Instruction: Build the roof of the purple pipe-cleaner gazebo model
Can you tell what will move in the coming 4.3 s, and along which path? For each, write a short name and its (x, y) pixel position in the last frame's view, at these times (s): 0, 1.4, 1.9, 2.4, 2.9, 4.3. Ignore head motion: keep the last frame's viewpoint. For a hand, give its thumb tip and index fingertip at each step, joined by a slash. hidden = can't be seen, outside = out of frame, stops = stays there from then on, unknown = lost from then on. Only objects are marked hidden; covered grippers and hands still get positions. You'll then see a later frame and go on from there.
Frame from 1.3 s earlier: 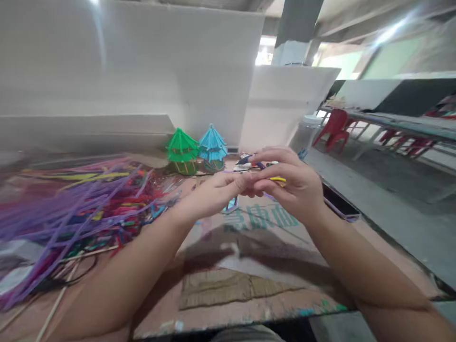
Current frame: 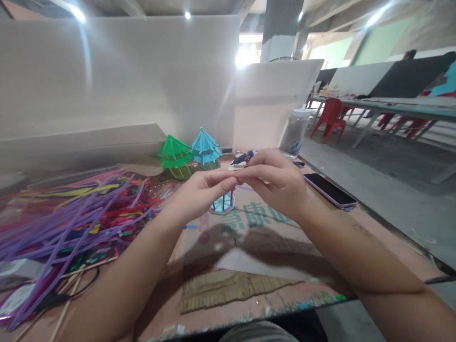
dark blue hot glue gun: (243, 158) (243, 158) (243, 158) (243, 158) (243, 158) (269, 157)
left hand: (243, 183)/(246, 181) (221, 197)/(217, 165) (223, 199)/(219, 165) (221, 202)/(228, 165) (222, 195)/(223, 172) (221, 182)/(222, 184)
right hand: (242, 176)/(233, 179) (269, 166)/(273, 174) (254, 269)/(247, 264) (292, 328)/(297, 331) (262, 167)/(261, 164) (262, 169)/(263, 173)

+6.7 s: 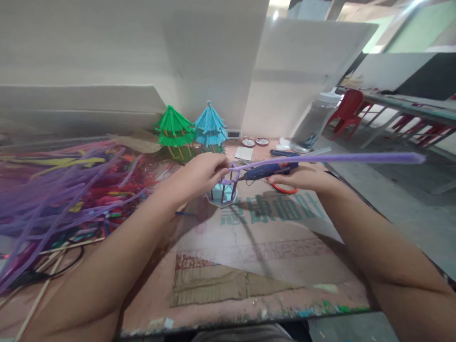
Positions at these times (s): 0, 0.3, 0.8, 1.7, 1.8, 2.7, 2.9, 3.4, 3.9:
dark blue hot glue gun: (271, 170) (274, 166) (260, 142) (255, 146) stops
left hand: (227, 170)/(227, 172) (226, 170)/(226, 172) (227, 170)/(227, 173) (227, 173)/(230, 175) (228, 173)/(231, 174) (230, 186)/(229, 156) stops
right hand: (263, 179)/(269, 174) (270, 175)/(278, 182) (259, 149)/(260, 146) (271, 153)/(270, 163) (252, 186)/(254, 178) (253, 185)/(245, 183) (251, 190)/(244, 189) (253, 186)/(249, 190) (245, 190)/(241, 180)

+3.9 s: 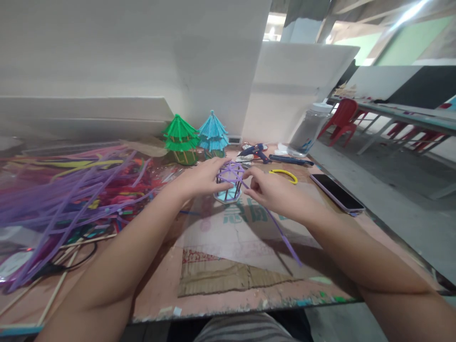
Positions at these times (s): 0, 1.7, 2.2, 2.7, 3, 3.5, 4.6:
purple pipe-cleaner gazebo model: (229, 182) (230, 182) (233, 185) (233, 186) (234, 189) stops
left hand: (232, 186)/(231, 160) (229, 200)/(225, 179) (230, 163)/(228, 164) (229, 178)/(231, 183) (229, 187)/(228, 190) (230, 189)/(229, 194) (230, 184)/(225, 190)
right hand: (246, 190)/(243, 181) (259, 176)/(257, 170) (246, 196)/(247, 195) (244, 198)/(237, 197) (247, 196)/(241, 195) (246, 195)/(240, 192) (267, 179)/(264, 175)

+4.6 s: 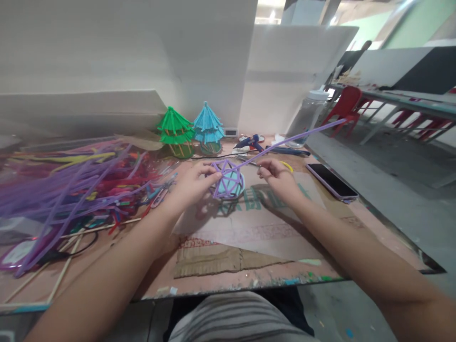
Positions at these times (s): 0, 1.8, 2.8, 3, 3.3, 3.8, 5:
purple pipe-cleaner gazebo model: (227, 180) (215, 173) (214, 178) stops
dark blue hot glue gun: (250, 143) (252, 140) (269, 169) (266, 172) stops
left hand: (222, 173)/(218, 180) (207, 163)/(201, 175) (211, 166)/(206, 176) stops
right hand: (260, 169)/(258, 165) (253, 145)/(254, 142) (257, 178)/(259, 182) (254, 181)/(256, 184) (256, 180)/(265, 186) stops

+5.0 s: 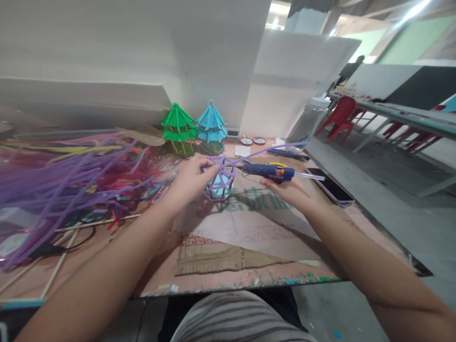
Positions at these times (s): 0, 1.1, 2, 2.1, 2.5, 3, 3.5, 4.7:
purple pipe-cleaner gazebo model: (219, 179) (214, 175) (225, 179) (227, 180) (231, 182) stops
dark blue hot glue gun: (269, 172) hidden (254, 144) stops
left hand: (218, 166)/(214, 175) (211, 162)/(204, 171) (225, 173)/(222, 178) (226, 175)/(224, 179) (229, 178)/(226, 182) (229, 178)/(225, 181) (229, 179)/(226, 183) (226, 172)/(226, 176)

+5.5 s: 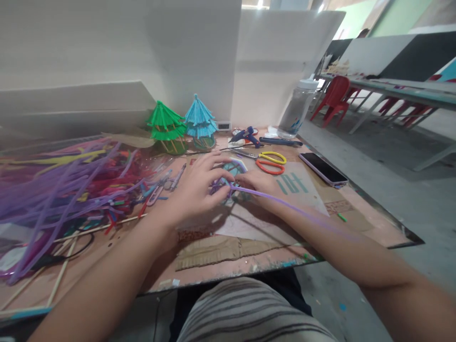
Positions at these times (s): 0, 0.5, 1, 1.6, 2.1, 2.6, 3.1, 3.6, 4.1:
purple pipe-cleaner gazebo model: (229, 181) (229, 181) (226, 175) (224, 162) (218, 161) (221, 162) stops
left hand: (228, 187)/(233, 184) (230, 187)/(232, 186) (203, 158)/(208, 164) (231, 182)/(223, 160) (213, 172)/(210, 150) (212, 173)/(212, 151) stops
right hand: (237, 186)/(232, 186) (236, 188)/(231, 185) (240, 176)/(239, 183) (234, 169)/(233, 171) (254, 147)/(253, 151) (235, 152)/(233, 158) (234, 165)/(233, 165) (234, 165)/(236, 166) (250, 127)/(254, 141)

